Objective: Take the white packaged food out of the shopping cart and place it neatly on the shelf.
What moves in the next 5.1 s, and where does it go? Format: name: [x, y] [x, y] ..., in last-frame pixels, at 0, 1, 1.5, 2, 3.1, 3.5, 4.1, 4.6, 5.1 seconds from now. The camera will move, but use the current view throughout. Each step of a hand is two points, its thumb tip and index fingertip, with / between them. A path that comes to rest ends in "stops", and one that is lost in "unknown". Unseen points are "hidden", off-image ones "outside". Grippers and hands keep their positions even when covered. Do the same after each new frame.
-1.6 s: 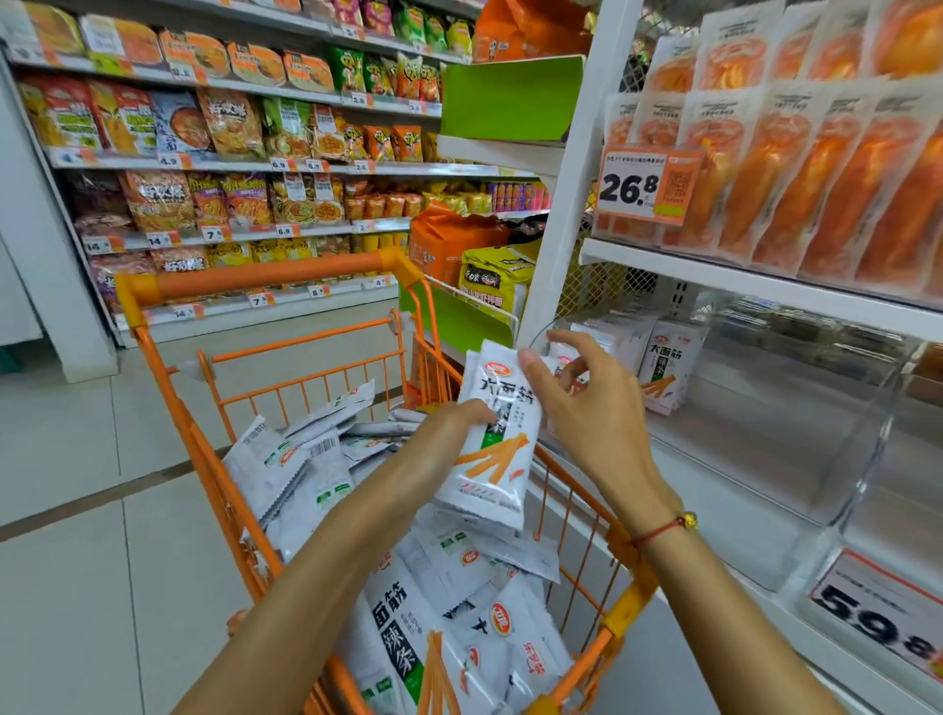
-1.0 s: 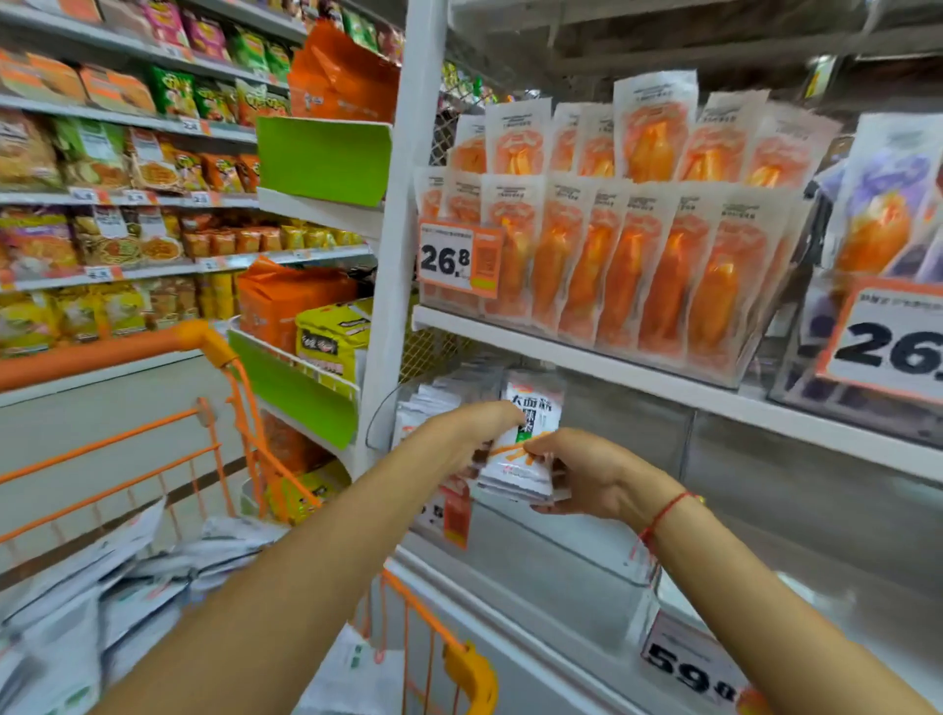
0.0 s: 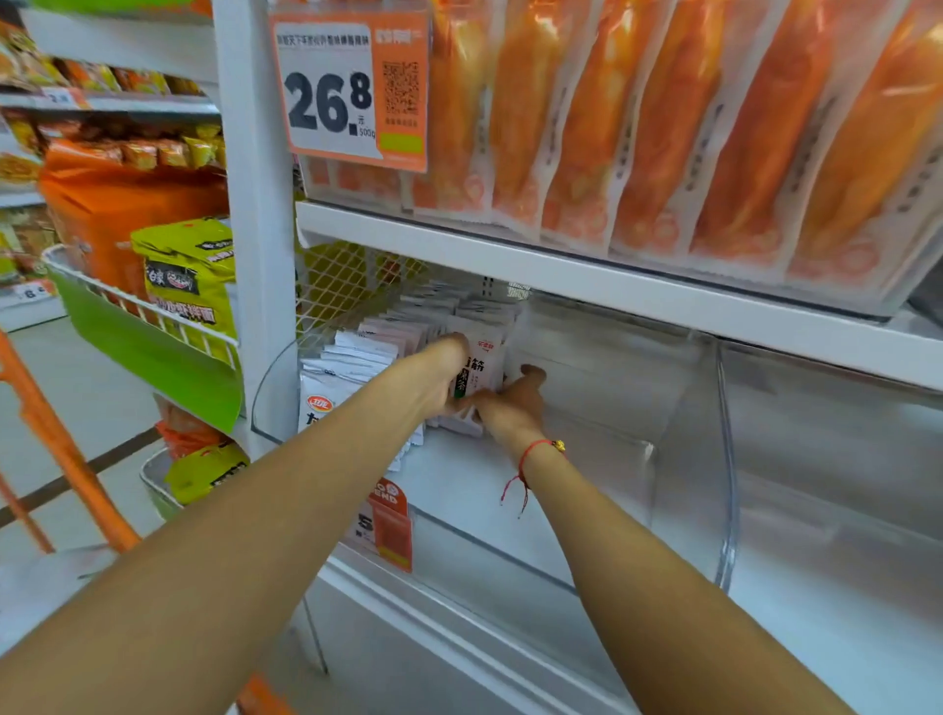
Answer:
left hand: [461, 358]/[482, 367] [450, 374]/[462, 378] [383, 405]/[390, 414] outside outside outside outside outside outside
right hand: [469, 402]/[514, 369] [467, 400]/[524, 368] [444, 443]/[424, 448] outside outside [158, 508]/[145, 480] outside outside outside/[25, 626]

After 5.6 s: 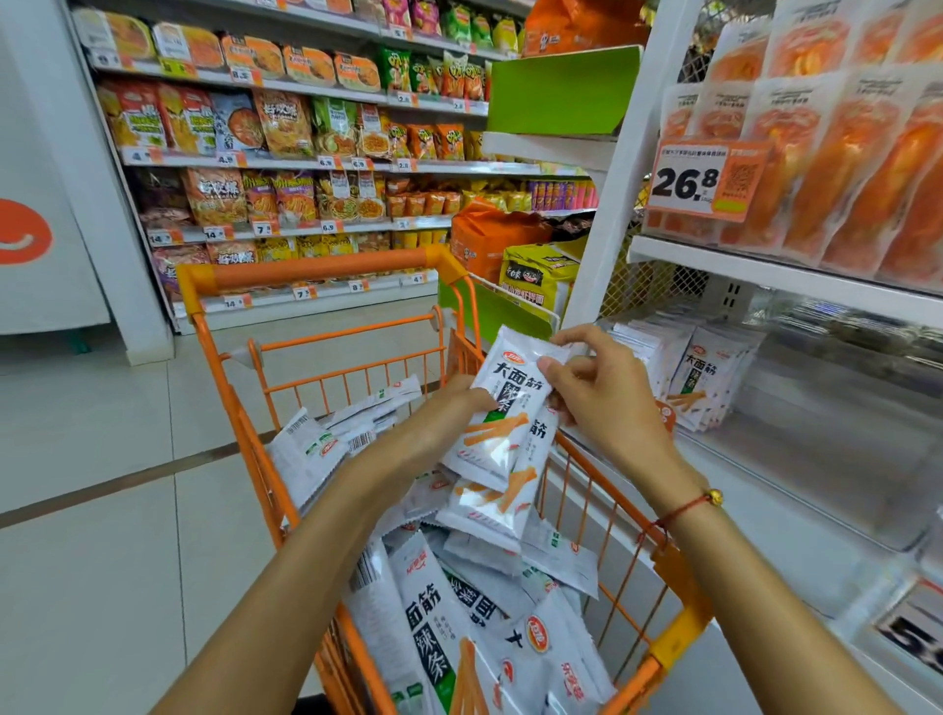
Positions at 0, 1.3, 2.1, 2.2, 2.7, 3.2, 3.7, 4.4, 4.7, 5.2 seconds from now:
stack of white snack packets: [501, 413] [674, 348] [701, 374] [694, 378] stops
left hand: [490, 402]/[496, 402] [666, 347]/[683, 365] [674, 347]/[674, 346] [676, 351]/[684, 319] [691, 372]/[715, 316] [693, 378]/[721, 319] [683, 375]/[714, 310] [472, 437]/[485, 429] [448, 476]/[463, 466] [469, 494]/[501, 504]
right hand: [541, 354]/[547, 344] [677, 360]/[660, 370] [706, 394]/[731, 386] [701, 398]/[724, 388] [688, 416]/[744, 381] [675, 424]/[722, 383] [680, 406]/[720, 392] [555, 466]/[526, 460] [528, 542]/[470, 501] [554, 659]/[483, 547]

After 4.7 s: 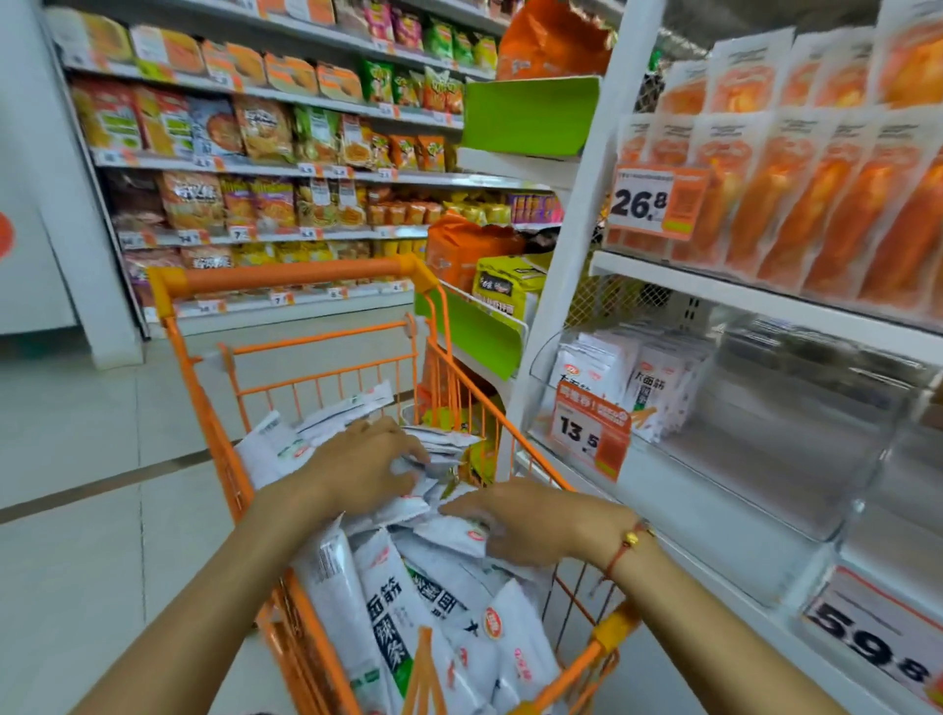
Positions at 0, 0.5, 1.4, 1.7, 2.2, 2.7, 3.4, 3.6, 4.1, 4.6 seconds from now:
stack of white snack packets: hidden [421, 502] [415, 374] [384, 368] [471, 445] [442, 414] [343, 352] [372, 363] [473, 428] [488, 400]
left hand: [415, 476]/[431, 467] [434, 492]/[465, 501] [411, 375]/[411, 357] [374, 347]/[398, 364] [455, 428]/[479, 427] [431, 401]/[449, 414] [345, 358]/[341, 341] [367, 369]/[371, 349] [441, 408]/[443, 419] [480, 396]/[487, 376]
right hand: [490, 538]/[436, 500] [511, 647]/[448, 544] [478, 431]/[474, 430] [493, 577]/[454, 521] [518, 403]/[514, 389] [480, 350]/[498, 311] [471, 467]/[447, 453] [519, 426]/[490, 406] [494, 394]/[506, 346] [498, 367]/[530, 348]

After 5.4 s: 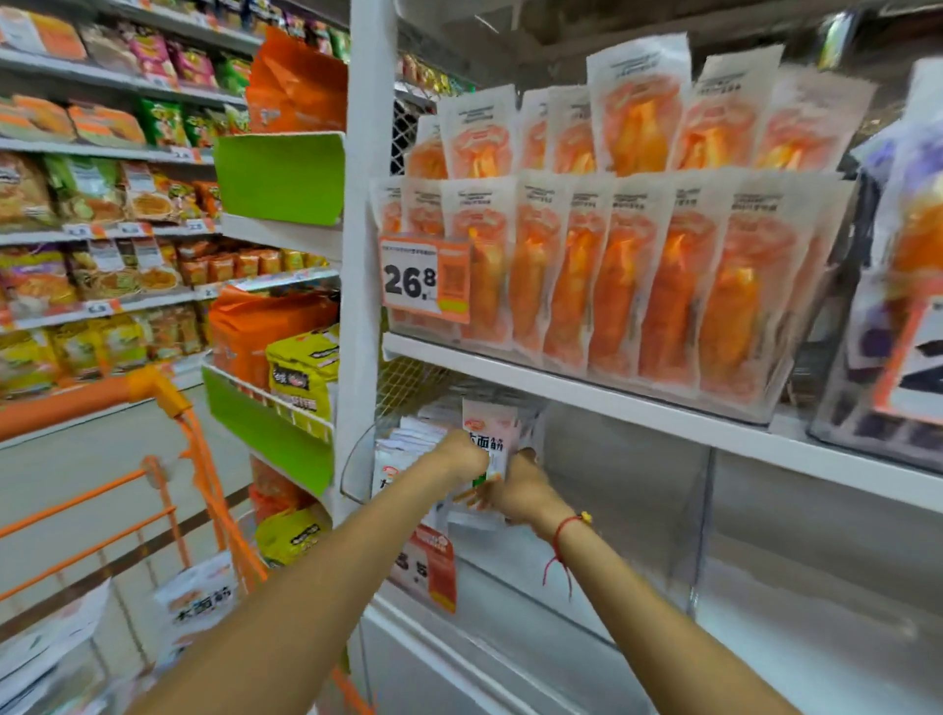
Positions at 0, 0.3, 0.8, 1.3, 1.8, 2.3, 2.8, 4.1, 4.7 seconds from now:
stack of white snack packets: [486, 457] [484, 469] [482, 482] [481, 487] [485, 472] stops
stack of white snack packets: hidden hidden hidden hidden hidden outside [191, 690] outside outside
left hand: [480, 467]/[487, 470] [459, 455]/[468, 466] [469, 478]/[488, 399] [456, 475]/[479, 398] [331, 557]/[352, 517] outside/[86, 710] outside/[165, 624] outside outside
right hand: [481, 486]/[499, 482] [488, 495]/[510, 466] [472, 503]/[514, 448] [473, 510]/[517, 476] [439, 540]/[421, 549] outside [230, 638]/[187, 658] outside/[172, 707] outside

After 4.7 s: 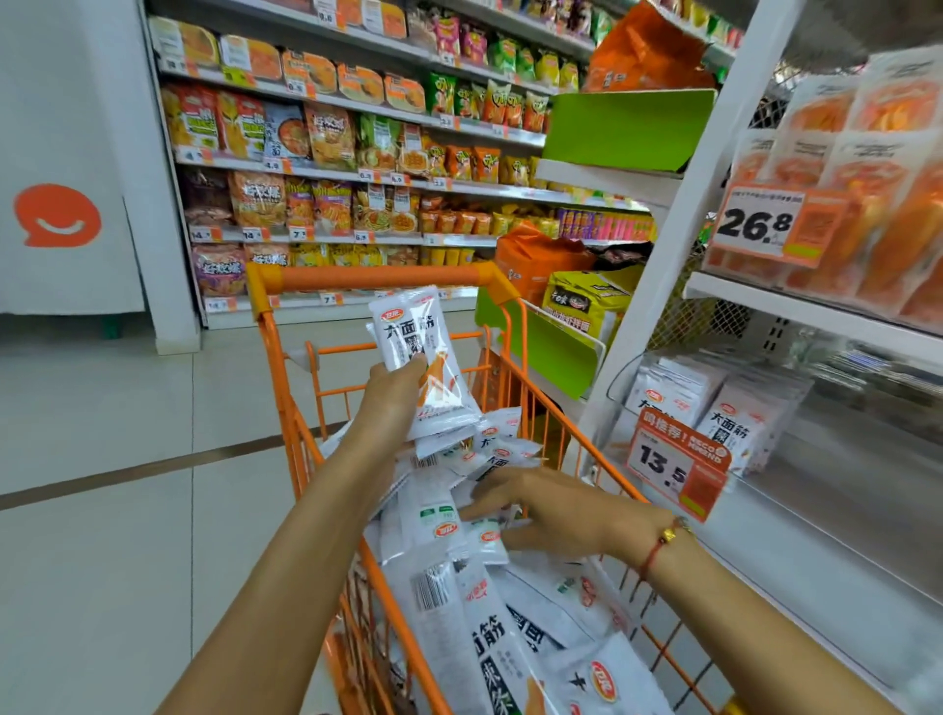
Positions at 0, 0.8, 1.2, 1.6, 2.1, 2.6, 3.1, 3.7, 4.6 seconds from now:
stack of white snack packets: [424, 366] [562, 421] [579, 421] [417, 353] [400, 352] [547, 451] [556, 422] [550, 492] [753, 407]
left hand: [425, 352]/[419, 364] [553, 413]/[551, 402] [592, 385]/[551, 383] [400, 329]/[430, 338] [397, 344]/[407, 346] [533, 420]/[528, 401] [565, 410]/[538, 403] [544, 518]/[543, 487] [766, 410]/[762, 359]
right hand: [492, 537]/[451, 511] [604, 371]/[598, 386] [614, 374]/[605, 349] [479, 405]/[464, 394] [439, 511]/[422, 509] [597, 388]/[589, 378] [587, 376]/[582, 382] [562, 524]/[526, 478] [764, 409]/[756, 391]

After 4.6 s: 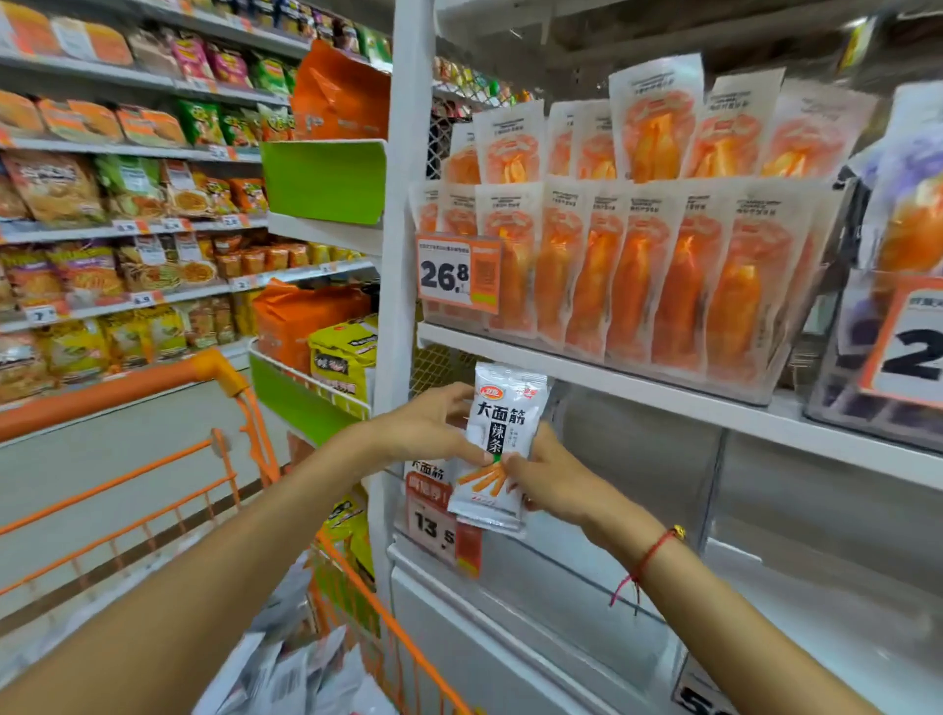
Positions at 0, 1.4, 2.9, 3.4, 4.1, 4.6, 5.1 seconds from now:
stack of white snack packets: [498, 447] [493, 469] [471, 471] stops
stack of white snack packets: hidden hidden hidden [150, 640] [283, 616] [318, 558] [278, 581]
left hand: [492, 461]/[492, 400] [478, 477]/[512, 410] [146, 665]/[147, 625] [85, 648]/[123, 607] [198, 522]/[238, 521] [267, 608]/[288, 592] [277, 582]/[299, 549]
right hand: [498, 453]/[499, 429] [477, 499]/[538, 460] outside/[234, 680] [209, 635]/[159, 607] [302, 568]/[298, 559] [371, 476]/[355, 477] [291, 527]/[309, 502]

